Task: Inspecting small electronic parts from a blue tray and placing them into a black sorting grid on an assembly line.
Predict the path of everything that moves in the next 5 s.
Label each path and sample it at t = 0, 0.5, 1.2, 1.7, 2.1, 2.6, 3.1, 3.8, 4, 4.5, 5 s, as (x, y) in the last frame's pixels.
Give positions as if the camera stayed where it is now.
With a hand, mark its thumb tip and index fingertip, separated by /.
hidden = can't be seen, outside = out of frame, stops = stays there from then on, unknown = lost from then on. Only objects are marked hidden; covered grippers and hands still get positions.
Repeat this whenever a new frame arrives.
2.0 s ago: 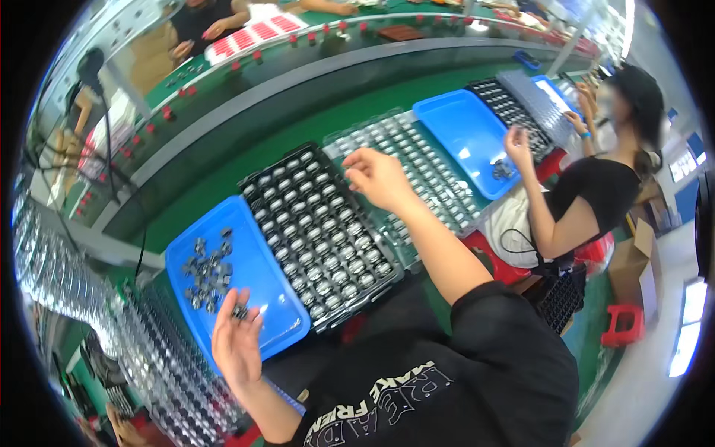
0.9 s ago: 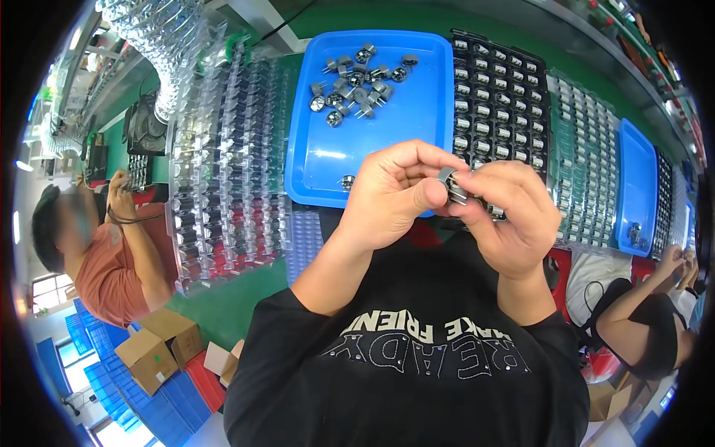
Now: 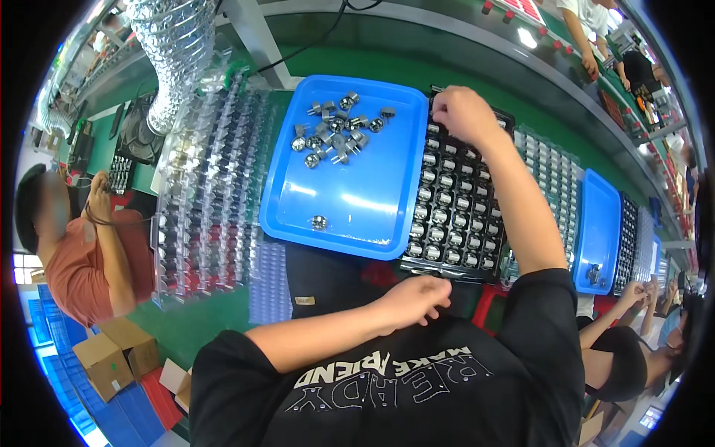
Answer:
black grid tray filled with parts: (458, 196) (463, 181) (516, 119) (449, 73) (448, 59) (419, 45) stops
black grid tray, mostly empty: hidden hidden hidden hidden hidden (517, 409) (512, 405) outside (615, 354) (466, 209) (468, 206)
left hand: (451, 289)/(446, 285) (446, 260)/(454, 282) (467, 110)/(450, 136) (397, 37)/(382, 42) (423, 33)/(406, 36) (478, 132)/(475, 116) (467, 153)/(466, 137) (467, 259)/(475, 236) (459, 281)/(466, 258) (418, 297)/(432, 274) (413, 279)/(427, 262)
right hand: (440, 116)/(442, 111) (487, 104)/(484, 98) (579, 100)/(580, 98) (518, 86)/(522, 89) (524, 97)/(533, 88) (477, 410)/(476, 412) (484, 430)/(480, 430) outside (547, 415)/(568, 407) (500, 280)/(512, 264) (488, 288)/(500, 274)

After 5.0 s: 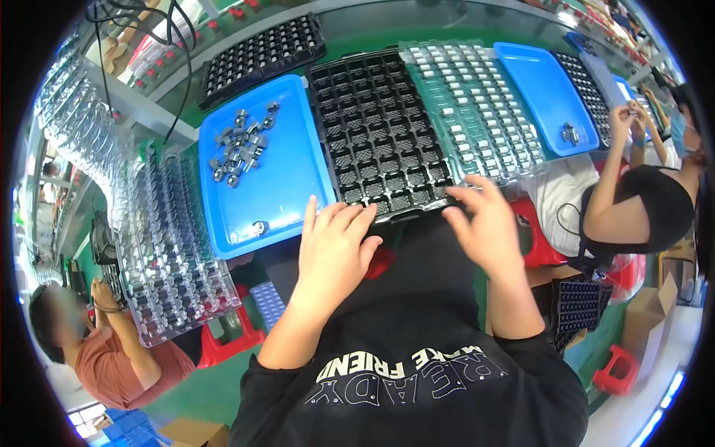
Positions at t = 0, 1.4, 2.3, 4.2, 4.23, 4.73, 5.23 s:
gray round plug: hidden (265, 169) (333, 243) hidden hidden hidden hidden
gray round plug: (259, 227) (259, 227) (259, 227) (277, 193) (279, 192) (304, 198) (326, 203)
small silver metal insert: hidden (457, 190) (343, 242) hidden hidden hidden hidden
small silver metal insert: hidden hidden hidden hidden hidden (439, 138) (340, 203)
left hand: (371, 232)/(373, 208) (271, 165)/(272, 149) (334, 259)/(323, 219) (295, 201)/(288, 172) (291, 201)/(286, 171) (301, 197)/(318, 180) (311, 202)/(339, 181)
right hand: (461, 205)/(464, 185) (462, 184)/(451, 180) (339, 262)/(345, 224) (473, 113)/(473, 109) (474, 113)/(474, 109) (443, 136)/(437, 122) (345, 215)/(339, 191)

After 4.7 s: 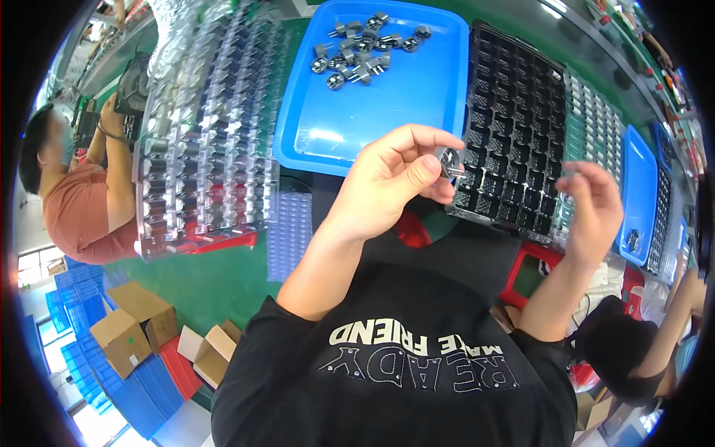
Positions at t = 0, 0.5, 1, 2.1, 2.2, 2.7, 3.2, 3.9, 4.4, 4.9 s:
gray round plug: (449, 162) (480, 188) (483, 170) hidden hidden hidden hidden hidden (521, 52) (521, 52)
gray round plug: hidden hidden hidden (439, 61) (432, 80) (450, 168) (477, 193) (519, 92) (529, 77) (536, 64)
small silver metal insert: (567, 175) (487, 193) (489, 171) hidden hidden hidden hidden hidden hidden hidden
small silver metal insert: hidden hidden hidden hidden hidden (565, 178) (488, 198) hidden hidden hidden
left hand: (438, 155)/(457, 145) (472, 179)/(488, 165) (480, 173)/(488, 153) (443, 69)/(460, 58) (445, 91)/(460, 81) (449, 165)/(464, 139) (471, 185)/(485, 176) (441, 107)/(438, 76) (406, 58)/(406, 47) (406, 119)/(418, 102)
right hand: (572, 177)/(574, 161) (476, 204)/(496, 181) (487, 186)/(502, 179) (572, 181)/(579, 181) (576, 181)/(577, 179) (570, 182)/(571, 170) (475, 211)/(495, 187) (536, 99)/(540, 99) (541, 70)/(543, 58) (577, 147)/(583, 143)

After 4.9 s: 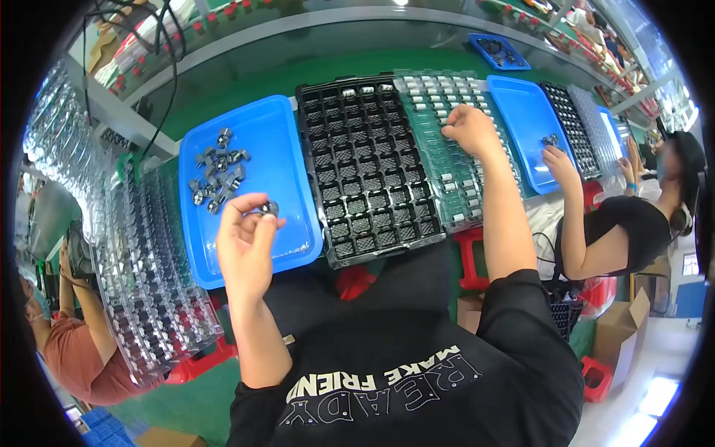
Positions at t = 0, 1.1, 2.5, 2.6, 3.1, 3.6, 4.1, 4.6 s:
gray round plug: (268, 209) (300, 249) (319, 226) (317, 223) (306, 222) (337, 89) (332, 96) (332, 96)
gray round plug: hidden hidden hidden hidden hidden hidden (237, 153) (275, 184)
small silver metal insert: hidden (309, 246) (325, 225) (322, 223) (309, 220) hidden hidden hidden
left hand: (265, 215)/(267, 196) (295, 256)/(298, 224) (312, 229)/(322, 211) (307, 226)/(320, 211) (310, 235)/(300, 211) (273, 157)/(260, 135) (237, 155)/(234, 137) (258, 191)/(260, 167)
right hand: (448, 132)/(453, 124) (311, 254)/(307, 235) (331, 243)/(327, 211) (330, 240)/(324, 209) (316, 230)/(321, 214) (347, 88)/(348, 86) (424, 109)/(431, 101) (439, 106)/(437, 98)

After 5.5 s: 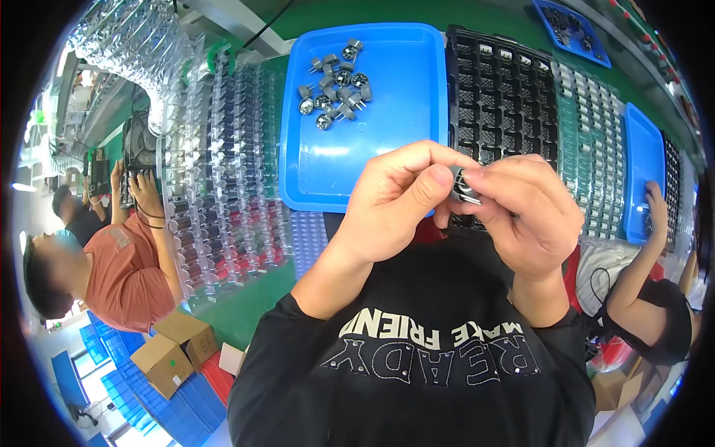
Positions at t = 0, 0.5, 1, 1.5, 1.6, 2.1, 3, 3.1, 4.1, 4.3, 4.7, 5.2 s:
small blue tray: (571, 31) (571, 31) (550, 14) (532, 10) (536, 6) (446, 43) (515, 9) outside outside stops
gray round plug: (463, 184) (508, 94) (524, 76) stops
gray round plug: hidden hidden hidden hidden hidden hidden hidden hidden hidden hidden (336, 145) (371, 163)
batch of gray plugs: (567, 29) (567, 29) (544, 10) (524, 6) (526, 1) (415, 52) (350, 89) stops
left hand: (445, 167)/(472, 170) (407, 138)/(390, 101) (344, 165)/(338, 138) (331, 152)/(329, 125) (333, 150)/(333, 123) (437, 110)/(409, 58) (392, 133)/(376, 92) (389, 139)/(373, 99) (359, 187)/(354, 160) (334, 159)/(337, 141) (324, 132)/(338, 126) (365, 170)/(371, 137)
right hand: (469, 196)/(474, 175) (521, 101)/(526, 98) (566, 43)/(569, 43) (561, 32)/(557, 30) (558, 28)/(554, 24) (515, 39)/(513, 25) (583, 33)/(577, 36) (578, 36)/(575, 44) outside (594, 8)/outside (588, 158)/(596, 155) (583, 154)/(583, 144)

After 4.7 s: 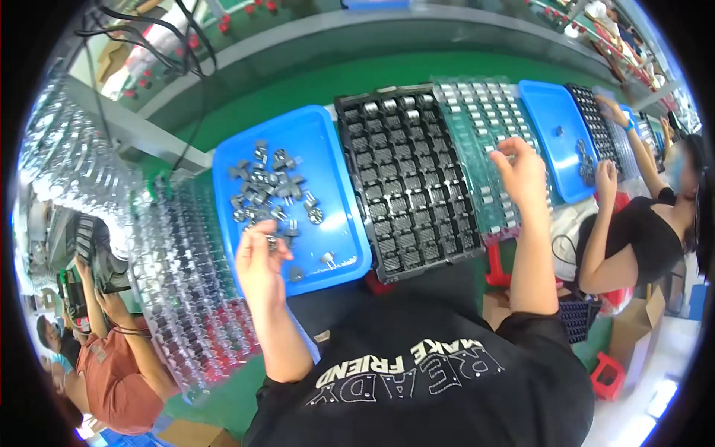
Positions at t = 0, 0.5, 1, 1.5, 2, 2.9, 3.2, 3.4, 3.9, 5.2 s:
gray round plug: (271, 241) (302, 248) (356, 233) (377, 240) (371, 254) (381, 254) (372, 257) (372, 248) hidden (431, 111)
small silver metal insert: hidden (488, 152) (413, 228) (374, 247) (376, 252) (378, 262) (376, 260) (374, 249) hidden hidden
left hand: (258, 234)/(268, 225) (298, 257)/(295, 228) (327, 240)/(346, 219) (345, 240)/(374, 231) (351, 247)/(371, 245) (357, 261)/(378, 246) (355, 258)/(372, 244) (361, 255)/(370, 239) (342, 254)/(325, 227) (300, 217)/(299, 205)
right hand: (495, 157)/(503, 150) (492, 154)/(489, 146) (414, 236)/(412, 216) (379, 254)/(373, 238) (381, 268)/(375, 252) (381, 277)/(382, 251) (377, 269)/(374, 251) (378, 260)/(385, 247) (434, 115)/(434, 112) (510, 189)/(507, 185)

